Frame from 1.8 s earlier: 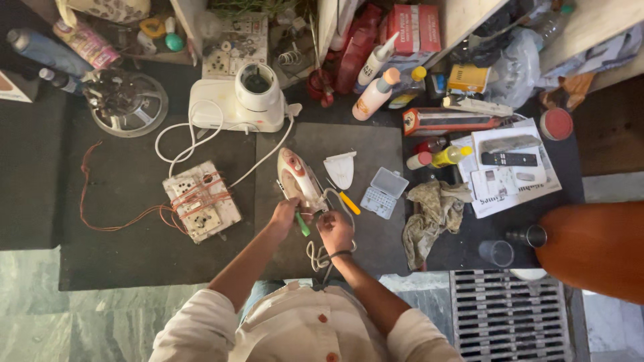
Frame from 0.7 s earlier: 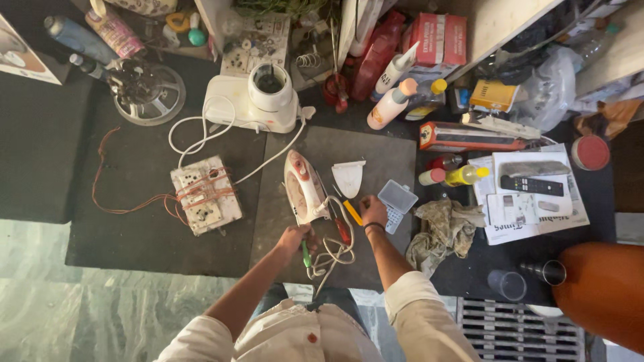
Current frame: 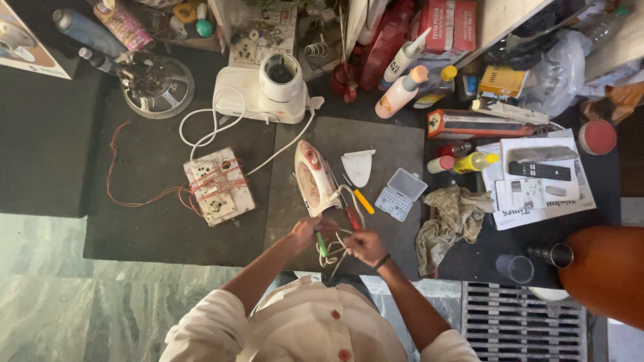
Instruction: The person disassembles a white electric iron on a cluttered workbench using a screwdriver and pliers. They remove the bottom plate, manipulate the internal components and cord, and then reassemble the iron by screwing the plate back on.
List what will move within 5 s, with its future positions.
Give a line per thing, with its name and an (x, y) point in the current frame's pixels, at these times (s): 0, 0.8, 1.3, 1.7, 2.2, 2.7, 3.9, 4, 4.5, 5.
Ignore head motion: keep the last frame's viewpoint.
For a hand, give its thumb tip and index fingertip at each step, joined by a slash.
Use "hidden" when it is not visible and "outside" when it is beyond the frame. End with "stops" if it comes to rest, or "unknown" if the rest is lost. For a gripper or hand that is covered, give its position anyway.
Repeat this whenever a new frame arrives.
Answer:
green-handled screwdriver: (321, 242) (349, 238) (335, 235) (334, 234) (332, 234) (331, 234) (310, 218) (308, 220) (309, 218) hidden
left hand: (320, 214)/(335, 223) (313, 232)/(315, 230) (317, 230)/(321, 230) (320, 227)/(325, 228) (320, 225)/(325, 229) (319, 223)/(324, 228) (306, 224)/(310, 213) (307, 224)/(313, 215) (309, 226)/(314, 218) (310, 194)/(311, 188)
right hand: (345, 238)/(346, 244) (348, 242)/(349, 236) (334, 238)/(336, 234) (334, 237)/(338, 238) (333, 239)/(338, 239) (331, 237)/(337, 238) (304, 221)/(313, 216) (302, 221)/(312, 215) (305, 214)/(323, 221) (316, 217)/(322, 215)

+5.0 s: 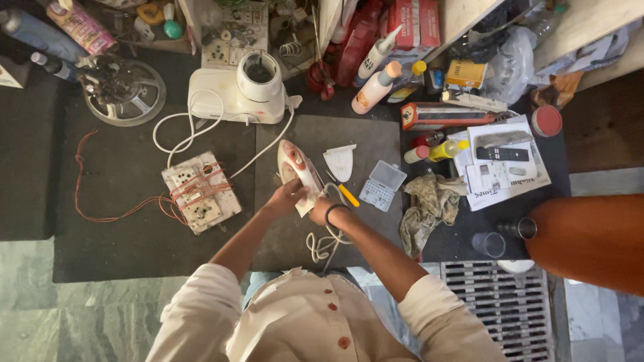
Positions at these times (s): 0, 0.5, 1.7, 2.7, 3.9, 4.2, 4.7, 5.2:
right hand: (312, 213)/(317, 211) (312, 215)/(321, 213) (311, 210)/(317, 218) (310, 218)/(312, 213) (306, 225)/(311, 220) (312, 223)/(312, 221) (311, 213)/(320, 214) (317, 215)/(317, 223)

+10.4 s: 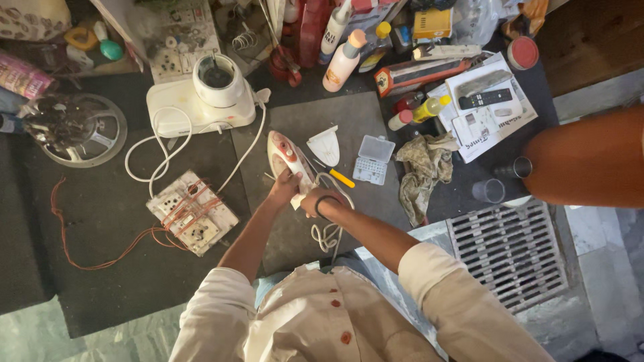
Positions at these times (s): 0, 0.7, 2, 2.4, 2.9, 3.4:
right hand: (304, 203)/(311, 209) (311, 215)/(312, 208) (308, 209)/(312, 218) (309, 209)/(313, 206) (310, 214)/(314, 211) (314, 203)/(312, 207)

